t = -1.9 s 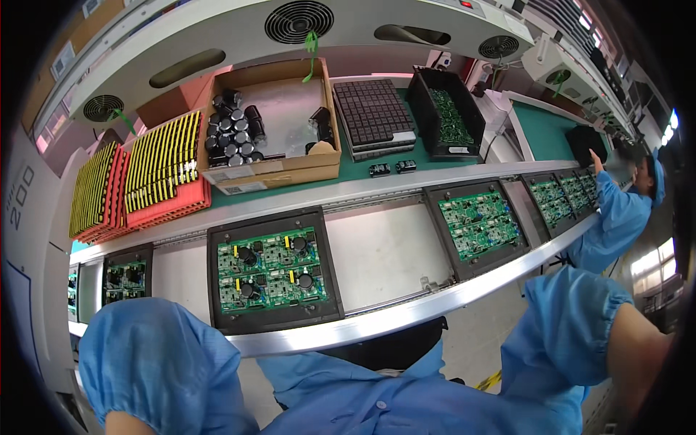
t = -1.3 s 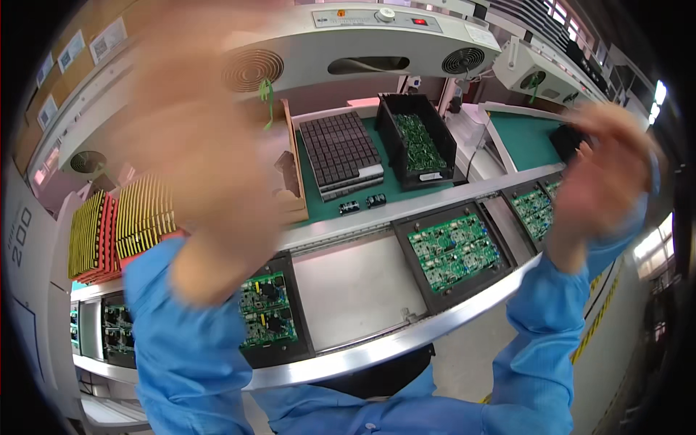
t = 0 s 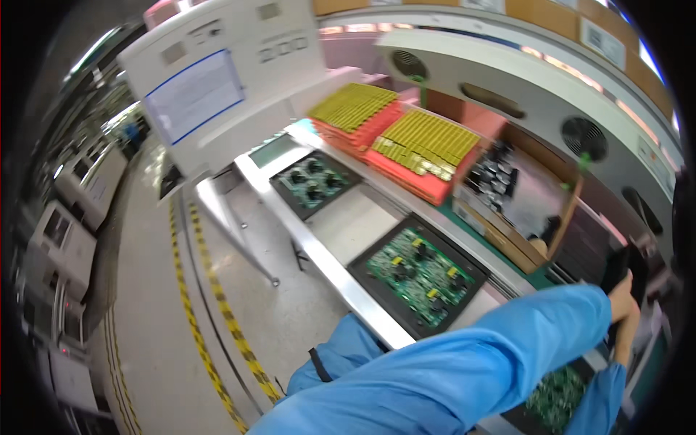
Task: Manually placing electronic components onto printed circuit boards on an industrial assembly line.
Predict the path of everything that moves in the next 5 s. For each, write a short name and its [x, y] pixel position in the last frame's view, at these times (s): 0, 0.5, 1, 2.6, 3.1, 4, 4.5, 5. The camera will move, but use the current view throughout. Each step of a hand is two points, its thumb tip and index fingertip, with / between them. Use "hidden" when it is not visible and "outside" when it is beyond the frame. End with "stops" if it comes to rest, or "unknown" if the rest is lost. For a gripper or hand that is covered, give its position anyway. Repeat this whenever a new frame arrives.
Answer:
left hand: [622, 310]/[623, 296] [603, 327]/[607, 326] [538, 374]/[540, 373] [514, 371]/[519, 375] [500, 324]/[507, 336] [493, 311]/[509, 323] [501, 321]/[507, 331] [493, 304]/[515, 310]
right hand: [623, 307]/[624, 300] [578, 394]/[582, 391] [553, 411]/[559, 407] [559, 402]/[559, 403] [555, 356]/[553, 361] [565, 365]/[561, 370] [568, 364]/[564, 369] [566, 371]/[564, 374]

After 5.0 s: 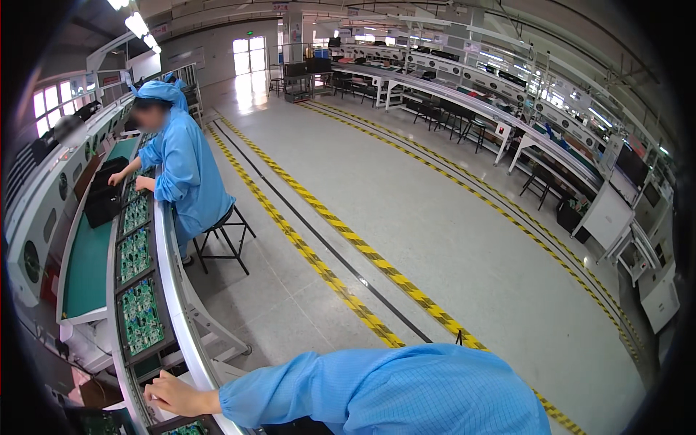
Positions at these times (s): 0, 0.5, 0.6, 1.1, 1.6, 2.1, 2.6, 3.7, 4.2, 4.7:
right hand: [153, 403]/[156, 401] [166, 423]/[163, 422] [175, 428]/[169, 428] unknown

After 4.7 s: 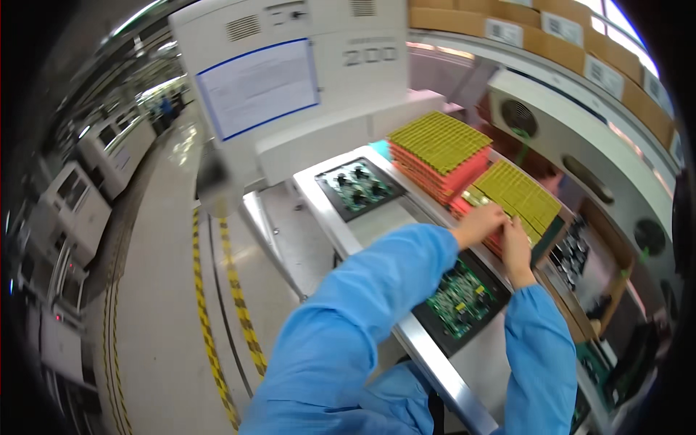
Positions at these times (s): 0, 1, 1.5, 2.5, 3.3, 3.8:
yellow and black transformer: hidden [591, 337] [599, 406] [574, 414] [568, 413] [568, 410]
yellow and black transformer: hidden hidden hidden [574, 420] [565, 421] outside
left hand: [501, 227]/[502, 224] [498, 231]/[501, 226] [482, 228]/[492, 218] [469, 215]/[480, 208] [475, 219]/[486, 213] [480, 214]/[490, 207]
right hand: [505, 234]/[506, 226] [588, 345]/[596, 333] [594, 413]/[604, 407] [564, 423]/[575, 413] [558, 424]/[568, 412] outside/[553, 433]

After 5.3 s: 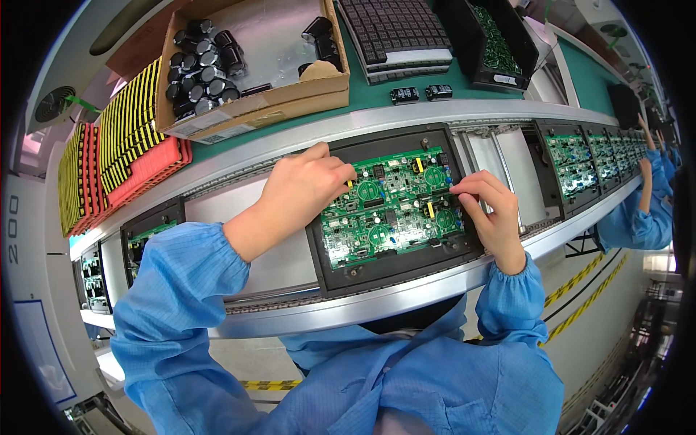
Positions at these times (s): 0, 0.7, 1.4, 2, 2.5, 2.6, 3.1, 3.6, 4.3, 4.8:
black cylindrical capacitor: hidden hidden hidden hidden [308, 62] [310, 66] [334, 111] [361, 168] [357, 190] [359, 189]
black cylindrical capacitor: hidden hidden hidden hidden hidden hidden hidden [417, 99] [427, 157] [435, 153]
left hand: [343, 190]/[343, 180] [340, 186]/[339, 184] [354, 242]/[362, 228] [340, 198]/[354, 179] [305, 71]/[329, 61] [302, 71]/[325, 62] [336, 131]/[342, 90] [357, 177]/[360, 153] [350, 196]/[369, 175] [349, 196]/[366, 179]
right hand: [462, 196]/[457, 190] [465, 186]/[460, 184] [474, 182]/[470, 182] [472, 171]/[465, 160] [332, 38]/[336, 34] [329, 41]/[333, 37] [348, 59]/[349, 48] [415, 118]/[394, 84] [436, 169]/[423, 150] [437, 161]/[428, 145]

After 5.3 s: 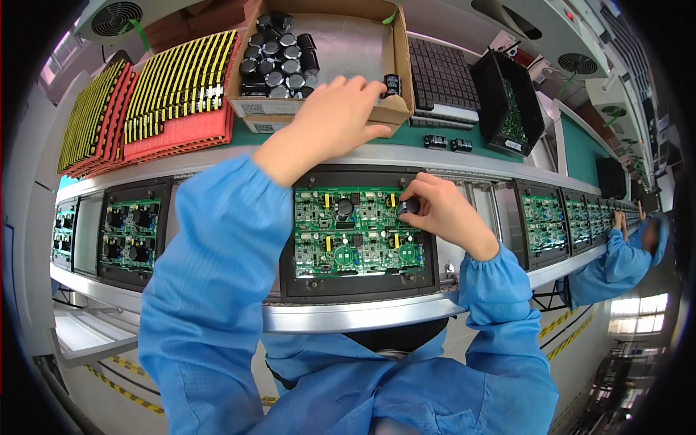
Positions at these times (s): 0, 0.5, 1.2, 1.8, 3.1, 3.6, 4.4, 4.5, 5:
black cylindrical capacitor: [391, 86] [391, 86] [401, 82] [456, 110] [386, 268] [340, 290] [258, 341] hidden hidden
left hand: [379, 128]/[375, 99] [391, 127]/[383, 108] [415, 119]/[399, 102] [415, 110]/[404, 92] [331, 270]/[350, 250] [334, 265]/[348, 248] [301, 411]/[323, 402] outside/[306, 428] outside
right hand: [404, 218]/[406, 200] [403, 217]/[405, 197] [403, 80]/[400, 67] [452, 119]/[456, 92] [416, 264]/[406, 245] [414, 263]/[401, 241] [549, 136]/[545, 126] [550, 107]/[546, 100] [521, 118]/[522, 110]

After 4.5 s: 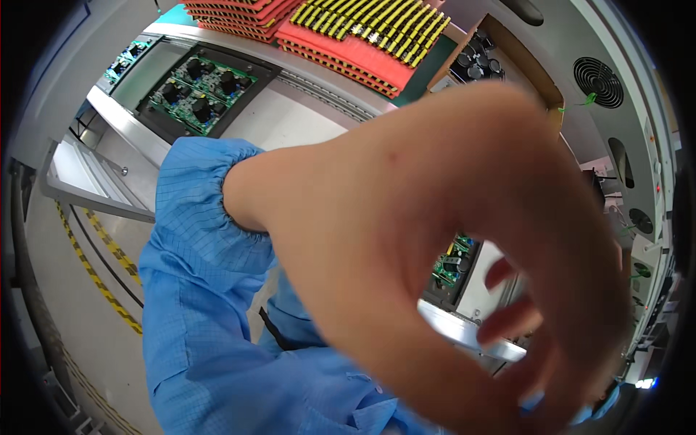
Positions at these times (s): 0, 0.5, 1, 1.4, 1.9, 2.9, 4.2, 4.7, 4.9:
left hand: [517, 355]/[529, 343] [557, 393]/[563, 372] [526, 406]/[527, 383] [513, 428]/[514, 403] [485, 316]/[507, 297] [521, 307]/[523, 304] [508, 300]/[513, 304] stops
right hand: [601, 233]/[601, 226] [570, 229]/[574, 222] [576, 226]/[579, 220] [582, 236]/[584, 234] [546, 290]/[549, 283] [547, 333]/[549, 329] [587, 286]/[588, 283] stops

